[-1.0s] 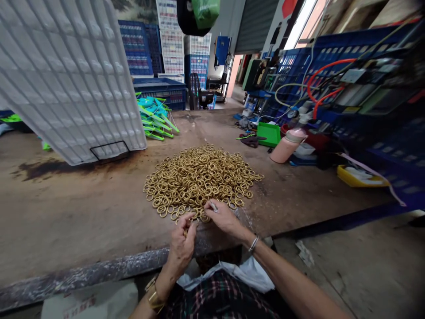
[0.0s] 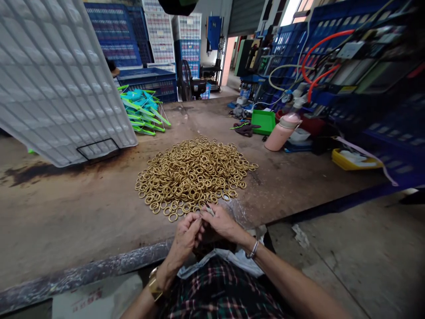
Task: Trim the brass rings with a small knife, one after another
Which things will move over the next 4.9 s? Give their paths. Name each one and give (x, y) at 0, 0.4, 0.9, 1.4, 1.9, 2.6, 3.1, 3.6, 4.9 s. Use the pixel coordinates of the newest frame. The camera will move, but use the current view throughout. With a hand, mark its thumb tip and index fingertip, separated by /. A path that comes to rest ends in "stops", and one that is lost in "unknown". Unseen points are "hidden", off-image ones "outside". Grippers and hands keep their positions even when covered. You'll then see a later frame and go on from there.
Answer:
small knife with white handle: (209, 209) (206, 217) (204, 220) (213, 208) (211, 211) (207, 213) (206, 214) (208, 213) (200, 197)
handful of brass rings: hidden hidden hidden (193, 242) (190, 240) (183, 228) (185, 236) (187, 245) (185, 250)
brass ring: hidden hidden hidden hidden hidden (196, 218) (196, 219) (196, 223) (191, 235)
left hand: (203, 217)/(202, 224) (199, 215)/(199, 221) (199, 218)/(198, 226) (198, 221)/(198, 230) (195, 222)/(194, 224) (195, 218)/(196, 221) (197, 220)/(197, 226) (194, 224)/(194, 228) (189, 228)/(192, 233)
right hand: (200, 212)/(204, 218) (207, 219)/(204, 222) (210, 222)/(203, 218) (214, 209)/(212, 204) (215, 212)/(210, 210) (198, 215)/(202, 224) (197, 216)/(199, 221) (201, 215)/(198, 219) (202, 199)/(199, 193)

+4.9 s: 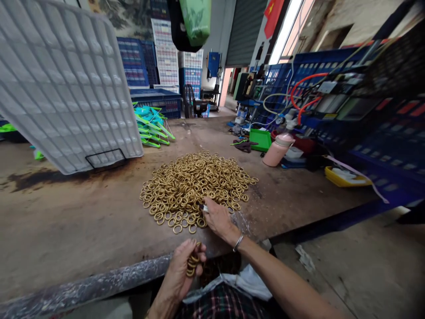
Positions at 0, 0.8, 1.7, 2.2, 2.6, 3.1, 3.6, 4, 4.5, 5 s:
small knife with white handle: (205, 208) (212, 216) (218, 227) (211, 242) (218, 228) (200, 225) (210, 222) (215, 237) (218, 230) (216, 230)
handful of brass rings: (193, 261) (187, 242) hidden hidden (205, 291) (199, 279) hidden hidden hidden hidden
brass ring: hidden (203, 223) (208, 237) (210, 241) (217, 268) hidden hidden hidden hidden hidden
left hand: (197, 238)/(198, 245) (200, 234)/(198, 230) (210, 239)/(209, 246) (211, 238)/(208, 245) (217, 264)/(215, 272) (204, 265)/(204, 263) (207, 264)/(207, 270) (208, 246)/(204, 248) (208, 239)/(207, 243) (208, 238)/(208, 248)
right hand: (207, 210)/(204, 204) (206, 221)/(203, 220) (211, 230)/(211, 238) (217, 245)/(209, 241) (222, 231)/(215, 226) (204, 228)/(202, 223) (209, 224)/(205, 224) (209, 238)/(207, 242) (209, 235)/(212, 247) (208, 232)/(209, 243)

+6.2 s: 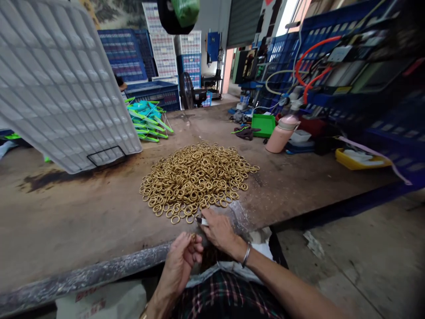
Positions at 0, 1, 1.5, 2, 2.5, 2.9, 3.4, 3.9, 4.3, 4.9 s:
small knife with white handle: (203, 221) (208, 217) (205, 220) (201, 231) (207, 214) (207, 207) (215, 205) (212, 214) (208, 218) (204, 229)
brass ring: hidden hidden hidden hidden hidden hidden (207, 212) (201, 226) (198, 226) (196, 229)
left hand: (193, 233)/(195, 238) (197, 226)/(197, 231) (196, 227)/(197, 236) (193, 226)/(195, 235) (195, 232)/(198, 239) (191, 230)/(191, 233) (192, 228)/(190, 228) (199, 227)/(198, 224) (198, 226)/(198, 233) (195, 225)/(197, 235)
right hand: (205, 223)/(202, 217) (198, 221)/(202, 227) (198, 224)/(200, 229) (205, 233)/(199, 234) (212, 217)/(208, 217) (209, 208)/(208, 206) (210, 209)/(208, 209) (202, 224)/(202, 222) (199, 222)/(203, 228) (206, 232)/(202, 233)

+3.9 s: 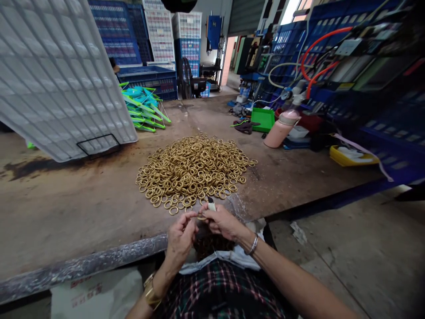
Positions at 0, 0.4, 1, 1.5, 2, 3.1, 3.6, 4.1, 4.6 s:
small knife with white handle: (211, 206) (207, 210) (202, 220) (200, 210) (189, 207) (203, 208) (204, 209) (199, 220) (196, 212)
brass ring: (201, 217) (197, 217) (195, 220) (195, 225) hidden hidden hidden hidden hidden
brass ring: hidden hidden hidden hidden (190, 213) (194, 216) (194, 216) (193, 218) (193, 223)
left hand: (198, 218)/(197, 215) (198, 217)/(197, 223) (195, 217)/(196, 225) (194, 223)/(195, 233) (182, 220)/(184, 220) (194, 219)/(197, 222) (193, 216)/(193, 225) (193, 216)/(191, 225) (193, 221)/(192, 232)
right hand: (202, 215)/(201, 213) (198, 213)/(202, 219) (204, 223)/(200, 224) (207, 215)/(201, 212) (195, 209)/(189, 205) (194, 211)/(196, 217) (196, 214)/(196, 217) (201, 223)/(196, 224) (203, 218)/(198, 214)

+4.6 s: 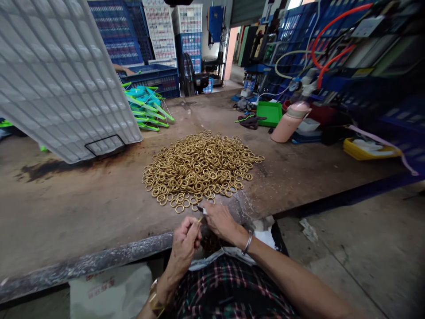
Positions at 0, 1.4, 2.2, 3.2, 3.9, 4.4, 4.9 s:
small knife with white handle: (203, 210) (211, 208) (213, 203) (206, 214) (203, 214) (194, 211) (196, 209)
handful of brass rings: hidden hidden (196, 239) hidden hidden (184, 239) (183, 234)
left hand: (200, 219)/(198, 229) (200, 213)/(199, 214) (202, 217)/(202, 218) (201, 215)/(201, 221) (200, 221)/(200, 230) (187, 219)/(188, 223) (190, 219)/(186, 217)
right hand: (210, 216)/(204, 211) (202, 213)/(205, 219) (202, 206)/(205, 213) (209, 219)/(203, 220) (211, 217)/(204, 215) (199, 214)/(193, 206) (204, 213)/(196, 208)

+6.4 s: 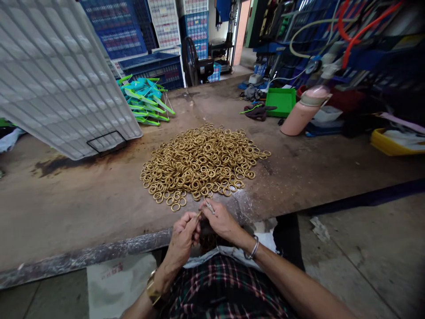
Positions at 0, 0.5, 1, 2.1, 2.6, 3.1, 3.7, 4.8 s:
small knife with white handle: (210, 206) (202, 219) (200, 215) (188, 205) (198, 212) (201, 210) (203, 213) (204, 207)
handful of brass rings: hidden hidden hidden (167, 237) (173, 227) hidden hidden hidden
brass ring: hidden hidden hidden hidden (186, 215) (190, 215) (190, 214) (193, 233)
left hand: (198, 215)/(199, 221) (196, 215)/(196, 222) (195, 221)/(195, 231) (171, 218)/(172, 221) (185, 217)/(187, 222) (189, 219)/(192, 222) (186, 218)/(186, 223) (192, 233)/(190, 243)
right hand: (203, 208)/(200, 213) (207, 221)/(200, 218) (206, 217)/(202, 215) (190, 207)/(184, 205) (189, 212)/(189, 215) (190, 213)/(193, 218) (198, 215)/(193, 216) (208, 212)/(204, 209)

